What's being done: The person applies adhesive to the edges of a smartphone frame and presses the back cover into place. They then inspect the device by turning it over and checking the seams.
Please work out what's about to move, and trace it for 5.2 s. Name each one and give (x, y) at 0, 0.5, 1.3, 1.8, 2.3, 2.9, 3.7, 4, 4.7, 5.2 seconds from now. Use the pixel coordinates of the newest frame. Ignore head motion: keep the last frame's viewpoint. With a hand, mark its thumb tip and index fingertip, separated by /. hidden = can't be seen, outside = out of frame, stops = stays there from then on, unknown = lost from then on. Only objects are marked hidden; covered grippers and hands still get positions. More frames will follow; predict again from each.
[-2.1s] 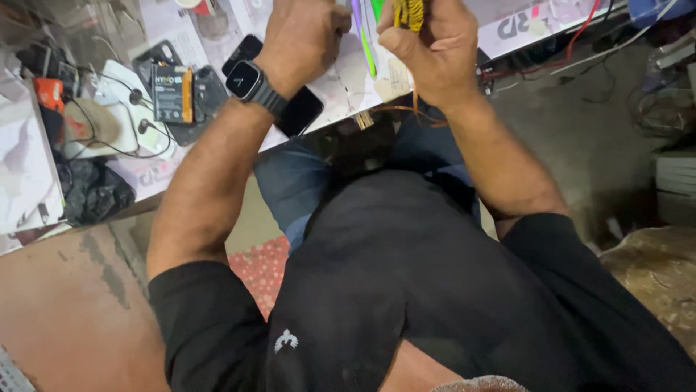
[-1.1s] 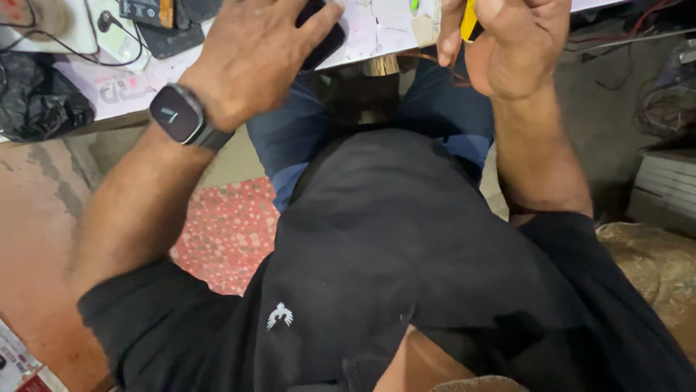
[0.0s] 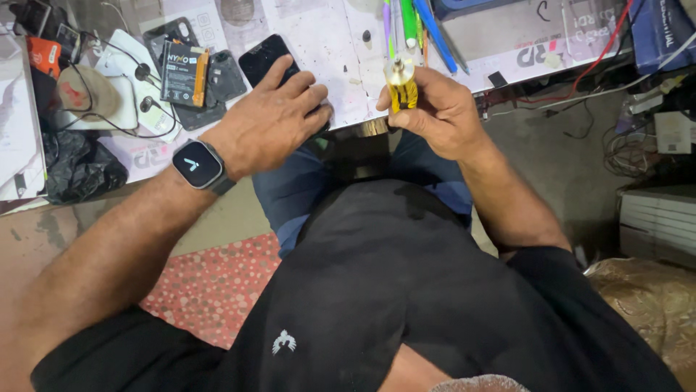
black smartphone: (283, 81) (291, 75) (275, 87) stops
yellow and black glue tube: (402, 87) (443, 58) (399, 30) (360, 13) (369, 3) (369, 3) (372, 3) outside outside outside
left hand: (298, 129)/(325, 103) (292, 104)/(289, 35) (299, 79)/(269, 37) (301, 82)/(264, 32) (305, 85)/(263, 31) (307, 82)/(263, 32) (309, 87)/(263, 33) (313, 84)/(263, 32) (301, 80)/(259, 31) (305, 80)/(258, 32)
right hand: (397, 119)/(389, 77) (456, 91)/(455, 49) (417, 26)/outside outside outside outside outside outside outside outside

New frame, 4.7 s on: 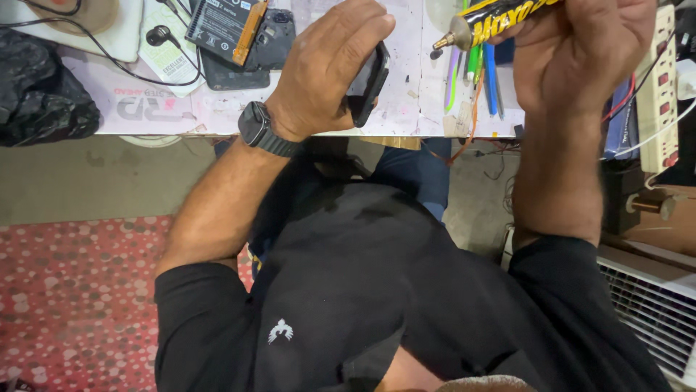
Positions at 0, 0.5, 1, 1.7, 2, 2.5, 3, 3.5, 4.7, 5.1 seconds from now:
black smartphone: (370, 78) (370, 78) (371, 77) (370, 78) (370, 79) (371, 78) (369, 79) (369, 78) (384, 91) (381, 92)
yellow and black glue tube: (502, 16) (496, 8) (491, 9) (489, 19) (489, 20) (487, 18) (486, 15) (489, 17) (487, 59) (470, 66)
left hand: (381, 79)/(388, 18) (386, 80)/(389, 19) (381, 77)/(389, 19) (380, 74)/(387, 17) (383, 75)/(388, 18) (383, 79)/(388, 20) (379, 76)/(388, 18) (376, 78)/(387, 18) (377, 89)/(397, 34) (378, 91)/(397, 34)
right hand: outside outside outside outside outside/(522, 0) outside outside outside/(509, 2) (548, 39)/(537, 36) (540, 51)/(531, 60)

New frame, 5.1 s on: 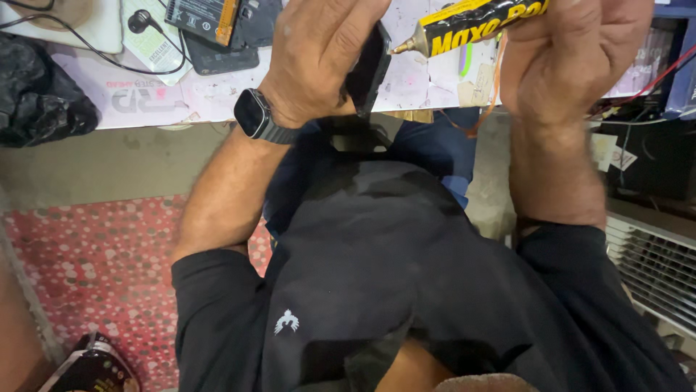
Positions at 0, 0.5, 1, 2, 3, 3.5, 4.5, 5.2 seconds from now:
black smartphone: (370, 65) (365, 65) (369, 65) (383, 94) (419, 97) stops
yellow and black glue tube: (484, 22) (485, 21) (484, 19) hidden (525, 50) (524, 30) (553, 22) (549, 25)
small dark glue cap: hidden hidden hidden hidden hidden (634, 7) outside outside
left hand: (374, 62)/outside (383, 63)/outside (381, 65)/outside (328, 129)/(387, 62) (436, 9)/(446, 6) (663, 27)/outside outside outside
right hand: outside/(561, 7) outside outside (595, 56)/(594, 58) (564, 55)/(542, 31) (550, 38)/(525, 24) (570, 38)/(572, 25) (563, 40)/(573, 29)

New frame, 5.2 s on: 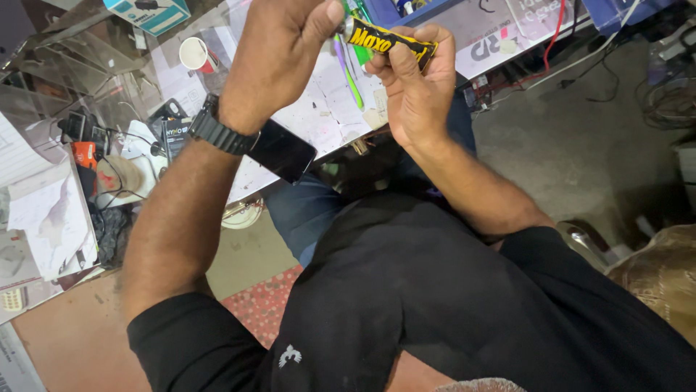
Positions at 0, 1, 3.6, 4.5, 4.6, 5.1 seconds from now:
black smartphone: (277, 148) (277, 148) (274, 151) (243, 164) (241, 163) (235, 146)
yellow and black glue tube: (389, 45) (373, 52) hidden hidden hidden hidden
small dark glue cap: (340, 26) (316, 49) hidden hidden hidden hidden
left hand: (339, 10)/(333, 24) (318, 58)/(308, 43) (297, 178)/(295, 160) (256, 165)/(235, 161) (256, 164)/(233, 158) (271, 141)/(253, 125)
right hand: (402, 49)/(417, 34) (427, 28)/(395, 34) unknown

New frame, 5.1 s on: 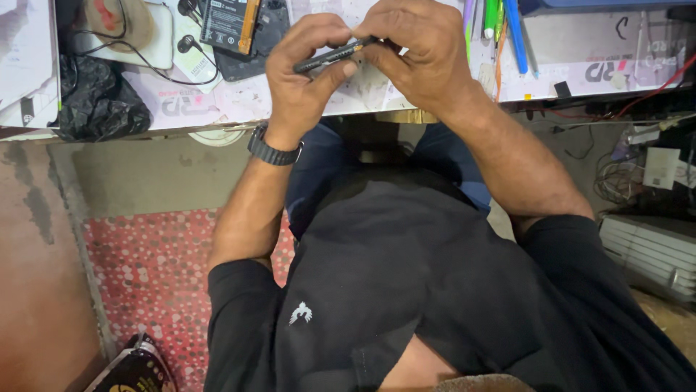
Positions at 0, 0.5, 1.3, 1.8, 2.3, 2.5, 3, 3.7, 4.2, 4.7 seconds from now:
black smartphone: (337, 54) (342, 54) (351, 54) (333, 52) (329, 50) (340, 43) (339, 43) (348, 34) (350, 38) (352, 43)
left hand: (357, 67)/(345, 37) (361, 57)/(363, 33) (365, 53)/(364, 33) (355, 49)/(348, 36) (358, 45)/(350, 32) (355, 43)/(349, 23) (353, 45)/(349, 22) (360, 39)/(352, 17) (363, 41)/(362, 21) (362, 41)/(363, 23)
right hand: (364, 45)/(366, 31) (371, 42)/(370, 28) (379, 42)/(384, 21) unknown

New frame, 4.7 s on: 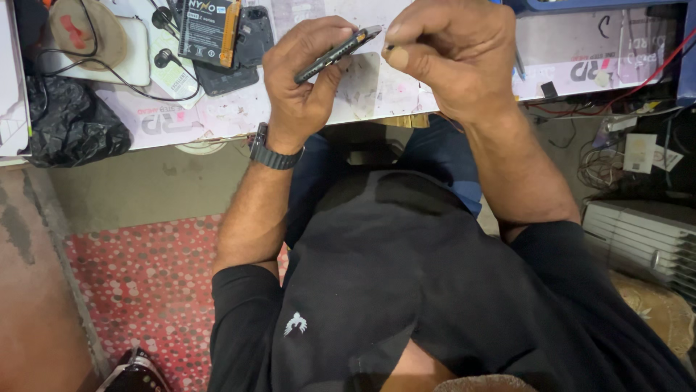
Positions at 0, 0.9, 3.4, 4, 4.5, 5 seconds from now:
black smartphone: (338, 53) (325, 33) (365, 36) stops
left hand: (348, 51)/(348, 33) (337, 44)/outside (365, 24)/(354, 19) (371, 21)/(367, 5) stops
right hand: (395, 56)/(400, 38) (369, 18)/(374, 15) unknown

